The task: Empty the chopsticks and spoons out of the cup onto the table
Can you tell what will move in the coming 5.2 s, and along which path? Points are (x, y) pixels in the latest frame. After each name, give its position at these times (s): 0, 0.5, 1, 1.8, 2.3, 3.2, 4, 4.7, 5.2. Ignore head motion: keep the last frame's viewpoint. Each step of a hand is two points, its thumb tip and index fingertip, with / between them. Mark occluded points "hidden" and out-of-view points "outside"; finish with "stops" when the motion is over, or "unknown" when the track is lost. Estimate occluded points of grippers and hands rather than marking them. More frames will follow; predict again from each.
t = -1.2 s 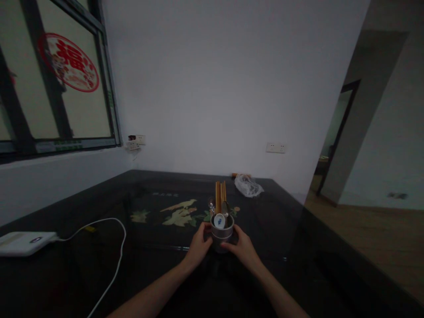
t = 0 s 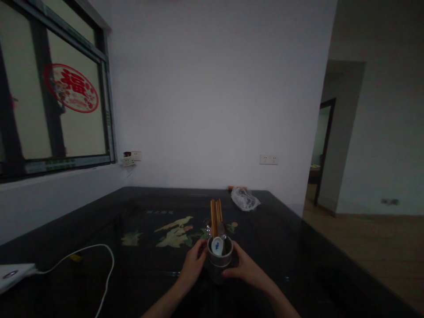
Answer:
bunch of wooden chopsticks with a metal spoon: (214, 219) (216, 219) (218, 219) (215, 220) (207, 211) (165, 252) (165, 256) stops
left hand: (211, 245)/(213, 244) (208, 234)/(212, 229) (219, 235)/(221, 234) (217, 233)/(218, 238) (209, 216)/(211, 216) (175, 242)/(171, 249) (173, 247)/(164, 244) (213, 277)/(213, 246) (223, 283)/(217, 250)
right hand: (224, 278)/(221, 241) (221, 279)/(220, 239) (221, 275)/(221, 241) (221, 275)/(221, 240) (221, 274)/(221, 241) (221, 273)/(221, 242) (221, 273)/(221, 242) (241, 236)/(240, 236) (218, 238)/(217, 236)

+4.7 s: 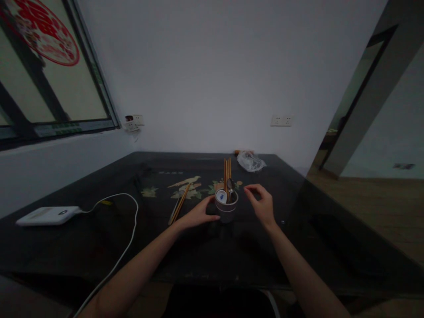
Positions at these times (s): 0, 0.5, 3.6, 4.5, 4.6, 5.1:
white ceramic spoon: (221, 197) (221, 198) (184, 206) stops
left hand: (220, 219)/(220, 198) (228, 223)/(223, 201) (229, 221)/(224, 202) stops
right hand: (246, 190)/(245, 190) (225, 191)/(223, 190) (184, 173)/(188, 176) (231, 194)/(237, 191) (230, 194)/(235, 191) (231, 189)/(235, 188)

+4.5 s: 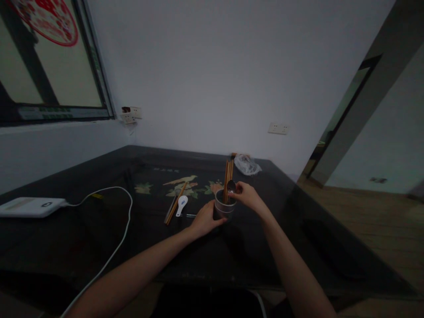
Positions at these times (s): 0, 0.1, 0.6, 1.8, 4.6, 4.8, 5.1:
metal spoon: (231, 186) (232, 186) (234, 182) (227, 178) (183, 190) stops
bunch of wooden chopsticks: (228, 180) (229, 180) (228, 181) (227, 183) (190, 207) stops
right hand: (230, 194)/(235, 192) (228, 195)/(234, 192) (230, 190)/(234, 189) (225, 184)/(223, 185) (187, 191)/(192, 187) (187, 193)/(189, 191) (189, 193)/(191, 190)

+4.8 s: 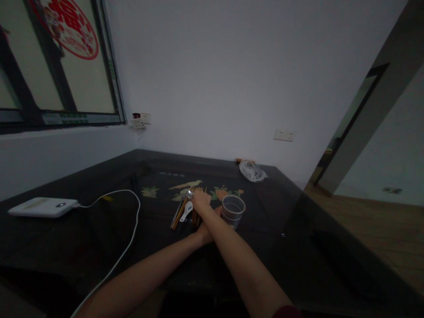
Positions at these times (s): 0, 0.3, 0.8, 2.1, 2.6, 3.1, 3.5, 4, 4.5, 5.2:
translucent plastic cup: (233, 212) (232, 212) (232, 212) (230, 211) (191, 174) (167, 182) (168, 187) (171, 187) stops
left hand: (233, 228)/(231, 211) (235, 229)/(232, 211) (233, 229)/(230, 210) (234, 226)/(229, 204) (197, 188)/(188, 175) (172, 192)/(163, 183) (173, 196)/(163, 187) (176, 197)/(168, 189) (176, 192)/(162, 178) (199, 198)/(205, 193)
right hand: (193, 199)/(196, 196) (195, 198)/(198, 196) (194, 196)/(201, 191) (235, 184)/(230, 187) (262, 200)/(260, 203) (254, 209)/(252, 210) (252, 210)/(251, 211) stops

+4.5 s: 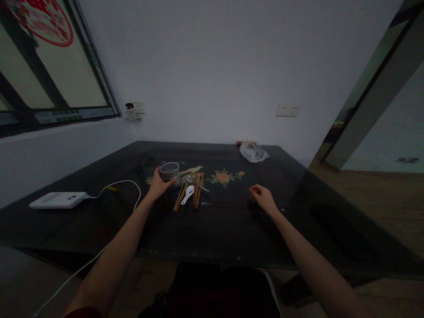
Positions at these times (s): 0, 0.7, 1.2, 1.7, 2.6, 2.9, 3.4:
left hand: (175, 179)/(161, 166) (197, 182)/(202, 177) (199, 187)/(202, 190) (202, 185)/(206, 185) (200, 185)/(203, 185) (199, 186)/(201, 188) (203, 185)/(205, 187)

